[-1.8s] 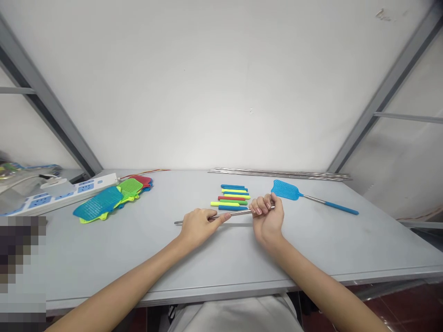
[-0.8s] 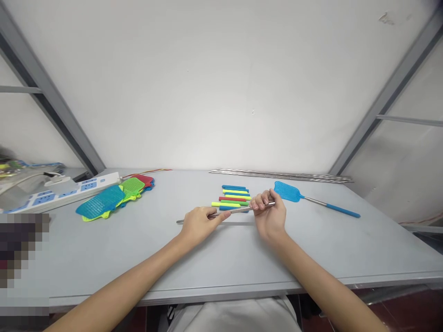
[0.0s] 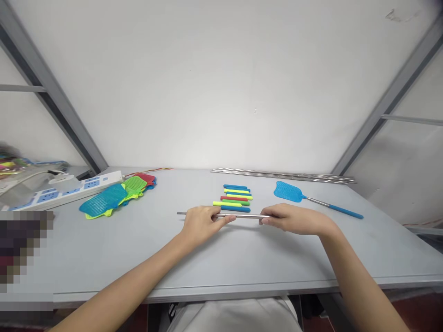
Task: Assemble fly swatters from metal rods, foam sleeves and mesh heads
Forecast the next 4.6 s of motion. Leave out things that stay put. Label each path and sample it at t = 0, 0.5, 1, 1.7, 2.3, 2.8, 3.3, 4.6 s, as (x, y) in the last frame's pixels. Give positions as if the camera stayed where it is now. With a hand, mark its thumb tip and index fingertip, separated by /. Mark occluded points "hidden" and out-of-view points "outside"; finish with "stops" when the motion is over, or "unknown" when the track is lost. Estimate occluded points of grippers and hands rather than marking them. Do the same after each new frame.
thin silver metal rod: (227, 215) (226, 219) (227, 222) (230, 226) (228, 221) (229, 221) (229, 222) (229, 227)
left hand: (233, 216)/(213, 226) (231, 220)/(212, 228) (229, 222)/(214, 232) (228, 225)/(217, 233) (228, 221)/(215, 227) (230, 221)/(217, 228) (235, 225)/(216, 230) (233, 227)/(224, 227)
right hand: (266, 220)/(267, 229) (259, 228)/(270, 237) (255, 230)/(264, 238) (253, 235)/(261, 242) (249, 233)/(251, 241) (243, 231)/(245, 239) (243, 233)/(247, 239) (240, 232)/(247, 241)

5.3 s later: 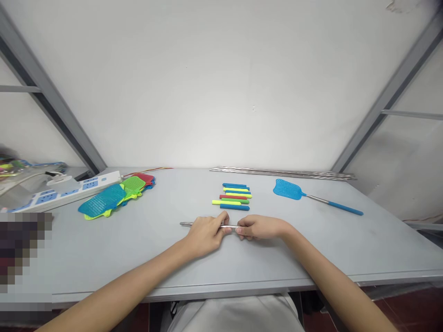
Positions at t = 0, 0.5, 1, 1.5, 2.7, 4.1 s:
left hand: (229, 227)/(226, 226) (230, 224)/(223, 229) (230, 221)/(218, 225) (230, 222)/(217, 226) (230, 221)/(218, 227) (229, 223)/(212, 226)
right hand: (236, 230)/(243, 240) (234, 227)/(240, 239) (236, 224)/(236, 236) stops

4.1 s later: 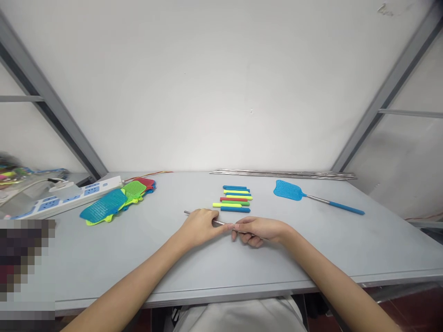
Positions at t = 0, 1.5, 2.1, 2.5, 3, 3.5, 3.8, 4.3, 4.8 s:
left hand: (230, 225)/(213, 229) (232, 228)/(212, 236) (231, 227)/(213, 237) stops

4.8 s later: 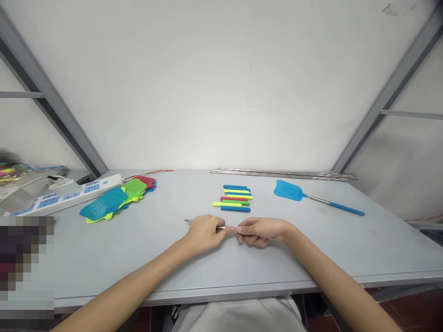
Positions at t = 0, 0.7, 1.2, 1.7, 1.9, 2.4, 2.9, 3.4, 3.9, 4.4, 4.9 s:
left hand: (233, 227)/(216, 237) (232, 225)/(214, 234) (232, 225)/(214, 234) (232, 225)/(215, 233) (232, 226)/(215, 233) (231, 225)/(219, 230) (231, 228)/(229, 227) (232, 226)/(225, 229) stops

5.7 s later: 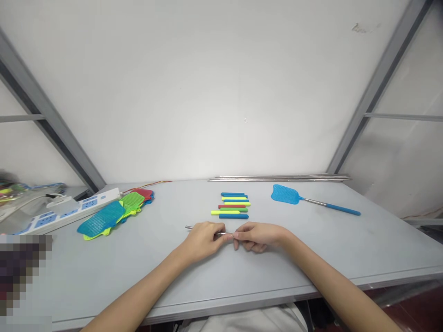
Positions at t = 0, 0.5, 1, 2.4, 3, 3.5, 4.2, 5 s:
left hand: (231, 234)/(220, 241) (231, 234)/(219, 242) (231, 234)/(219, 241) (229, 234)/(211, 239) (231, 237)/(210, 243) (232, 237)/(211, 244) (232, 236)/(212, 245) (232, 237)/(218, 247)

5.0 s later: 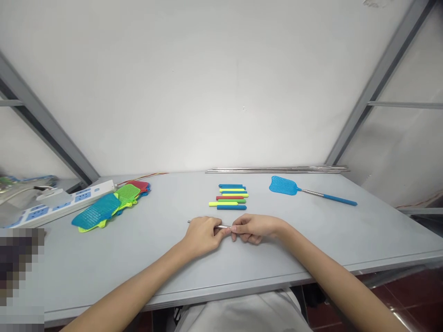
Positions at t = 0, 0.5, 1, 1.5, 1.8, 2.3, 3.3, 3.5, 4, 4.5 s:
left hand: (230, 228)/(215, 237) (228, 224)/(211, 232) (228, 227)/(208, 233) (228, 227)/(208, 233) (228, 227)/(208, 233) stops

